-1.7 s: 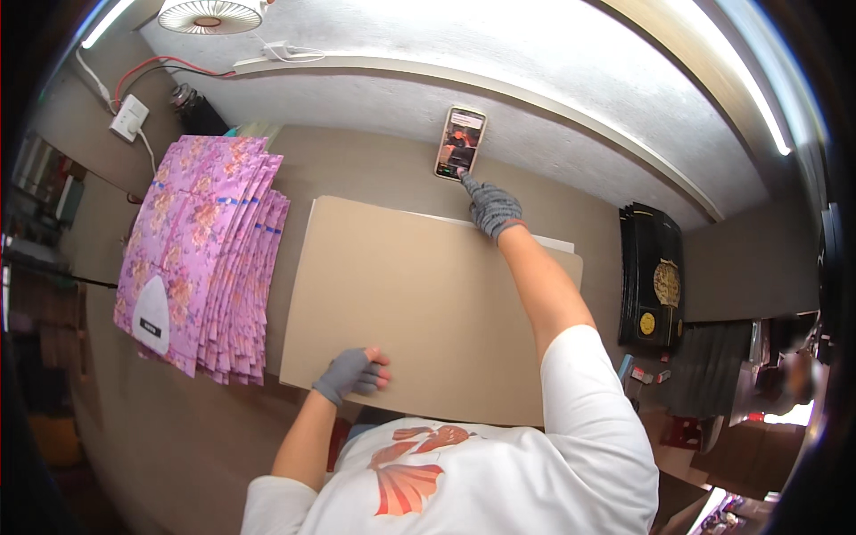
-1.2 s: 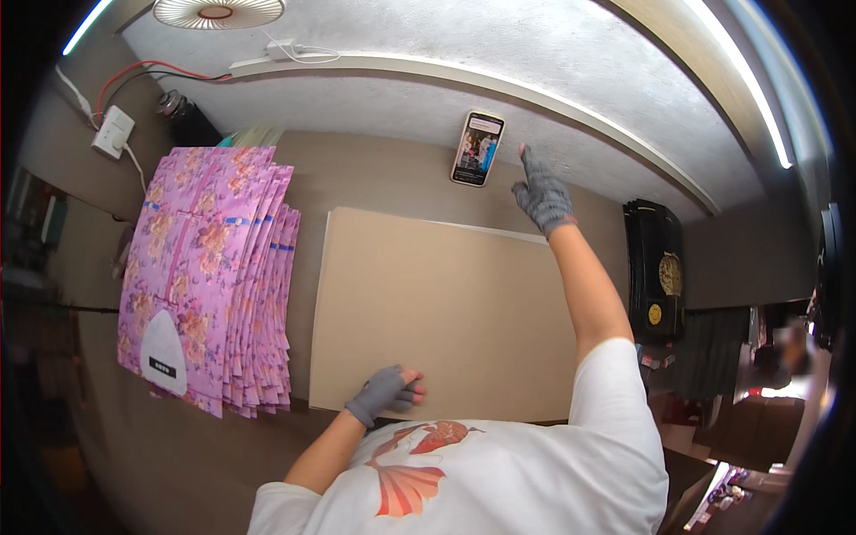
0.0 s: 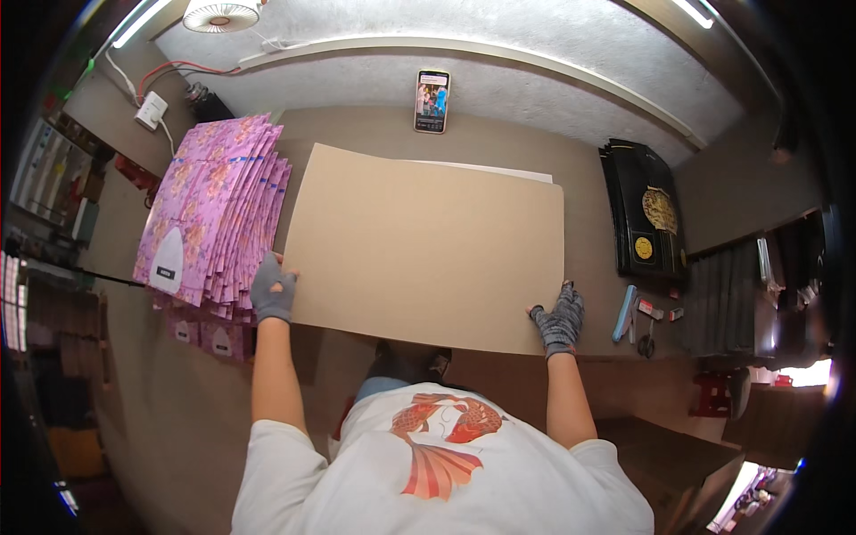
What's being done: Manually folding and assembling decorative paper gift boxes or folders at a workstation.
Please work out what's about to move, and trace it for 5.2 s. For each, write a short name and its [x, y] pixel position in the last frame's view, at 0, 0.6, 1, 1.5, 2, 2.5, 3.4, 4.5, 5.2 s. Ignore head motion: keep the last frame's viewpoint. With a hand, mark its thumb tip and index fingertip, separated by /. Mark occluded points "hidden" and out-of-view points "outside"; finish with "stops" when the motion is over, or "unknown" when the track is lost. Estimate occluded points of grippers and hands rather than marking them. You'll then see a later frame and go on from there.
left hand: [301, 274]/[280, 259] [287, 262]/[288, 264] [294, 263]/[290, 272] [302, 276]/[294, 277] [377, 294]/[390, 298] [482, 486]/outside [476, 486]/outside [458, 487]/outside [301, 309]/[280, 292]
right hand: [532, 310]/[570, 284] [531, 343]/[527, 341] [589, 330]/[568, 330] [576, 320]/[579, 314] [556, 321]/[558, 319] [564, 323]/[567, 319] [565, 323]/[565, 320] [565, 322]/[566, 322] [578, 332]/[578, 322]

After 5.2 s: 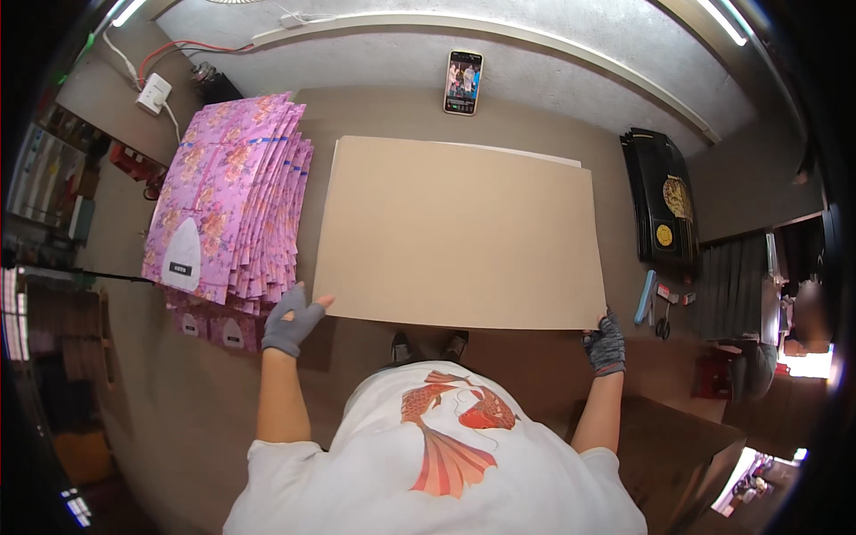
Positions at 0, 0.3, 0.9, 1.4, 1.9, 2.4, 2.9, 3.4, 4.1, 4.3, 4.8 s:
black and gold paper jacket sheet with tan back: [461, 231] [457, 238] [476, 249] [477, 251] [478, 250] [479, 249] [459, 239] stops
left hand: [330, 300]/[304, 283] [318, 260]/[319, 266] [393, 276]/[384, 214] [424, 307]/[447, 238] [424, 312]/[449, 241] unknown
right hand: [602, 313]/[600, 303] [595, 329]/[594, 314] [599, 300]/[597, 273] [597, 295]/[601, 276] [592, 291]/[593, 275] [618, 273]/[605, 249] [453, 275]/[466, 239] [453, 272]/[464, 238] [452, 272]/[468, 235] [456, 275]/[468, 237] [505, 156]/[526, 134]

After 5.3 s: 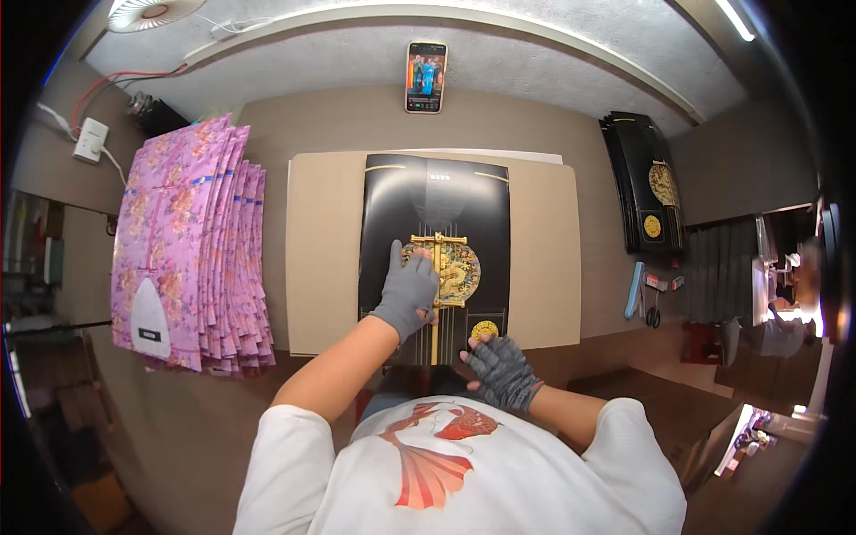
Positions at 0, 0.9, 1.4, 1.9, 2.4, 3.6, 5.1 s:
black and gold paper jacket sheet with tan back: [436, 254] [431, 247] [433, 258] [436, 260] [436, 258] [443, 249] [432, 285]
left hand: [429, 319]/[426, 270] [416, 204]/[428, 162] [406, 372]/[401, 326] [407, 332]/[400, 300] [414, 224]/[390, 179] [404, 354]/[393, 302] [382, 363]/[377, 350]
right hand: [469, 376]/[467, 344] [428, 280]/[436, 243] [430, 264]/[437, 230] [434, 293]/[446, 255] [459, 224]/[484, 187] [468, 288]/[475, 252] [509, 319]/[527, 293]

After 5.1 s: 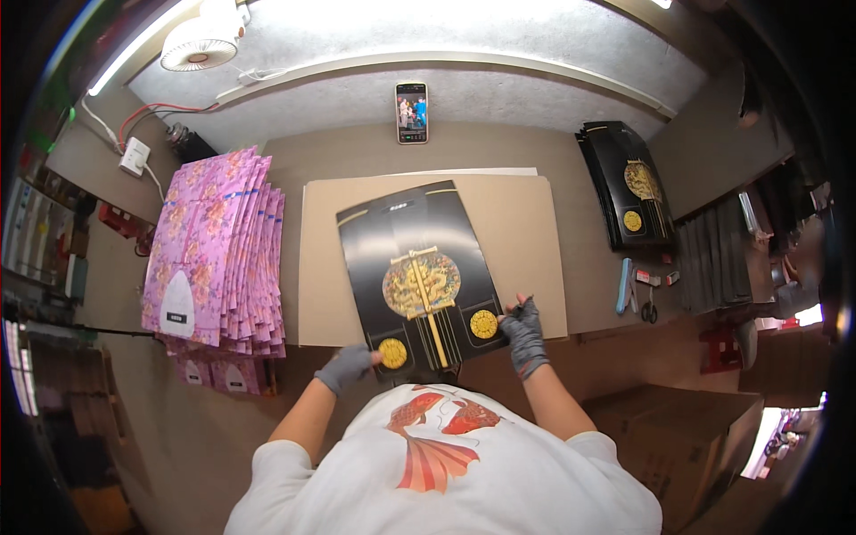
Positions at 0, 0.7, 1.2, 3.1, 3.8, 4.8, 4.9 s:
black and gold paper jacket sheet with tan back: [420, 278] [605, 205] [632, 186] stops
black and gold paper jacket sheet with tan back: [328, 267] [328, 267] [431, 264] [447, 261] stops
left hand: [382, 358]/[380, 349] [489, 330]/[486, 321] [323, 306]/[302, 292] [398, 257]/[387, 235] [424, 302]/[416, 249] [407, 320]/[416, 247] [407, 320]/[417, 247]
right hand: [501, 320]/[517, 296] [619, 280]/[617, 283] [646, 243]/[645, 244] [560, 278]/[560, 260] [562, 280]/[562, 270] [567, 250]/[562, 227] [566, 246]/[562, 227]

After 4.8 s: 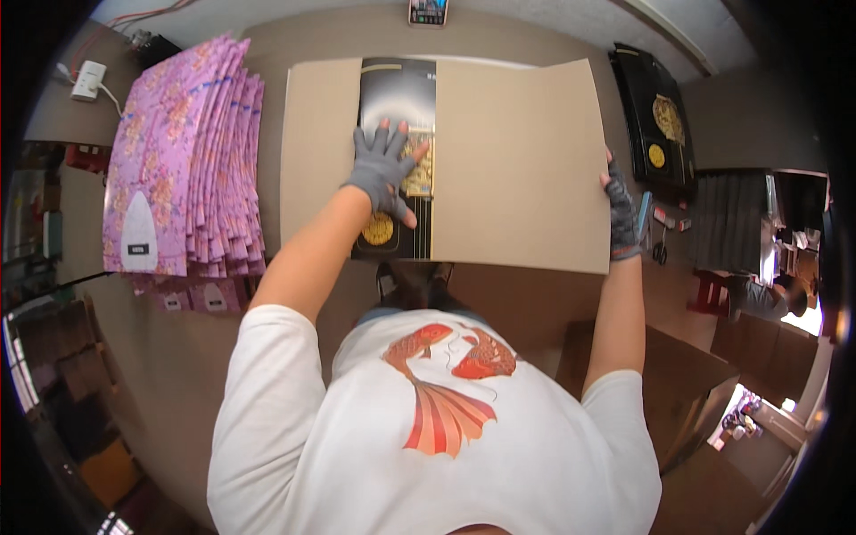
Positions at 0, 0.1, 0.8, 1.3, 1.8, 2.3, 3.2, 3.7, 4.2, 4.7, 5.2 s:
black and gold paper jacket sheet with tan back: [461, 160] [461, 161] [446, 161] [438, 159] stops
right hand: [602, 170]/[595, 144] [600, 166]/[594, 143] [497, 168]/[502, 132] [435, 191]/[453, 144] [432, 195]/[450, 144] unknown

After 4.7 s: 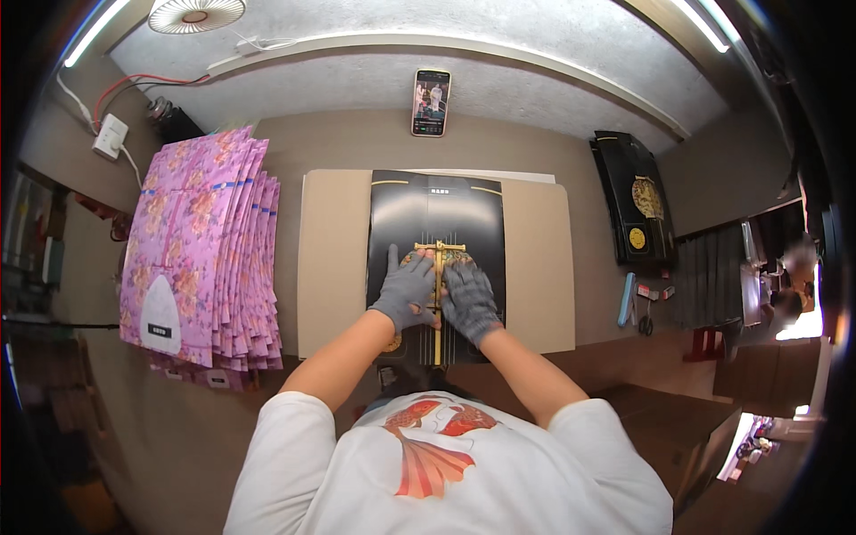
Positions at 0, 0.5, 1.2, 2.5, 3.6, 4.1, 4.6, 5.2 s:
black and gold paper jacket sheet with tan back: [436, 265] [436, 279] [438, 267] [446, 267] [646, 201] stops
black and gold paper jacket sheet with tan back: [333, 259] [333, 259] [333, 259] [333, 259] [436, 264] [446, 262] [457, 269] [446, 268]
left hand: [433, 326]/[428, 266] [416, 261]/[433, 215] [409, 357]/[406, 306] [389, 337]/[395, 335] [322, 320]/[284, 305] [290, 299]/[287, 299] [391, 313]/[361, 252] [417, 328]/[424, 256]
right hand: [444, 300]/[448, 276] [435, 296]/[442, 261] [434, 289]/[443, 252] [520, 340]/[518, 334] [583, 292]/[592, 278] [577, 318]/[582, 283] [564, 285]/[566, 255] [465, 283]/[498, 222]

